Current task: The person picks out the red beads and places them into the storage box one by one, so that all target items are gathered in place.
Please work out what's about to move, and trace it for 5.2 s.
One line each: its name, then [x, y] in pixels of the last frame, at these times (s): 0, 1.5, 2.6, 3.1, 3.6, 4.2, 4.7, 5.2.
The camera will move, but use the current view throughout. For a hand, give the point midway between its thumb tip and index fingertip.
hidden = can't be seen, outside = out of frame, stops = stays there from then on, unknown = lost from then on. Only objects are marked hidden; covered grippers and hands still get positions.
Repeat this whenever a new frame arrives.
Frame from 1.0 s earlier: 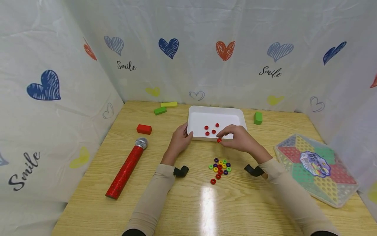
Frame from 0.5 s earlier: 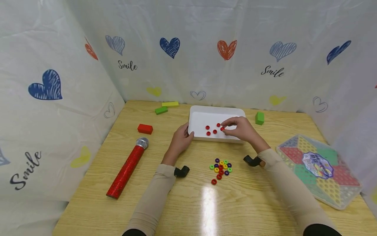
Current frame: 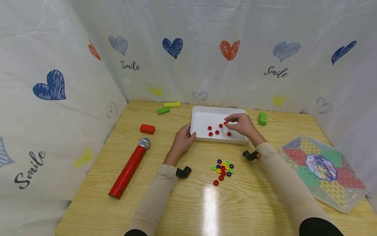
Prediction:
red ring bead: [223, 168] [223, 168] [223, 168] [223, 168] [223, 168] [222, 169] [222, 168] [227, 147]
right hand: [224, 123] [227, 125] [225, 146] [222, 159] [222, 168] [221, 170] [221, 169] [227, 149]

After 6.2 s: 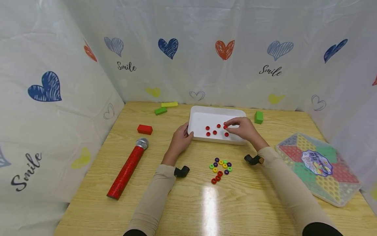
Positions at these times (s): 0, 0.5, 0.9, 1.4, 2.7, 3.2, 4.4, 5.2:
right hand: [225, 128] [223, 128] [222, 130] [222, 130] [224, 139] [220, 158] [219, 176] [218, 173]

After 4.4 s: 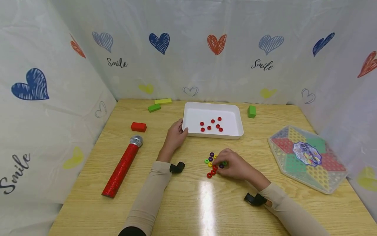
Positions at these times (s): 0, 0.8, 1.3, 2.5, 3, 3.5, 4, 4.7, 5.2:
red ring bead: [215, 168] [215, 165] [215, 156] [217, 136] [217, 128] [215, 128] [214, 129] [213, 130] [214, 134]
right hand: [213, 171] [213, 168] [214, 158] [216, 138] [216, 130] [213, 130] stops

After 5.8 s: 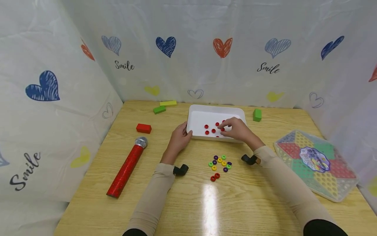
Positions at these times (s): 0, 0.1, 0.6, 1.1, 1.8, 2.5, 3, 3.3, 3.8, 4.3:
red ring bead: [217, 176] [217, 176] [217, 176] [217, 176] [217, 176] [217, 176] [216, 174] [216, 172] [217, 148] [215, 131]
right hand: [219, 132] [219, 132] [220, 141] [219, 154] [218, 171] [216, 177] [215, 178] [215, 175] [217, 151] [214, 133]

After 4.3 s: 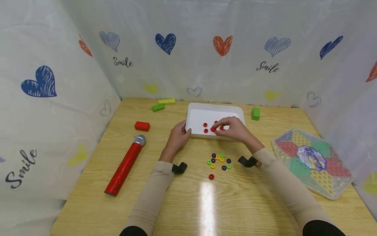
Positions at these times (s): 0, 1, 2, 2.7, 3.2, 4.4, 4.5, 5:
red ring bead: [214, 130] [209, 117] stops
right hand: [213, 132] [208, 118] [206, 118] [207, 119] [210, 116] [213, 154] [213, 157] [212, 173]

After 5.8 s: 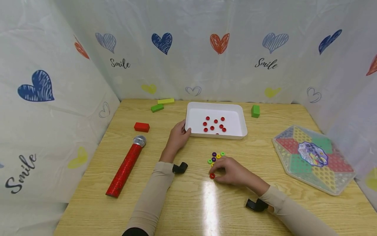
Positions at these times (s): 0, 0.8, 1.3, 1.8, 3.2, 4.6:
red ring bead: [212, 176] [213, 163] [214, 147] [215, 132] [213, 111] [214, 117]
right hand: [210, 179] [211, 166] [213, 150] [214, 133] [211, 111] [213, 117]

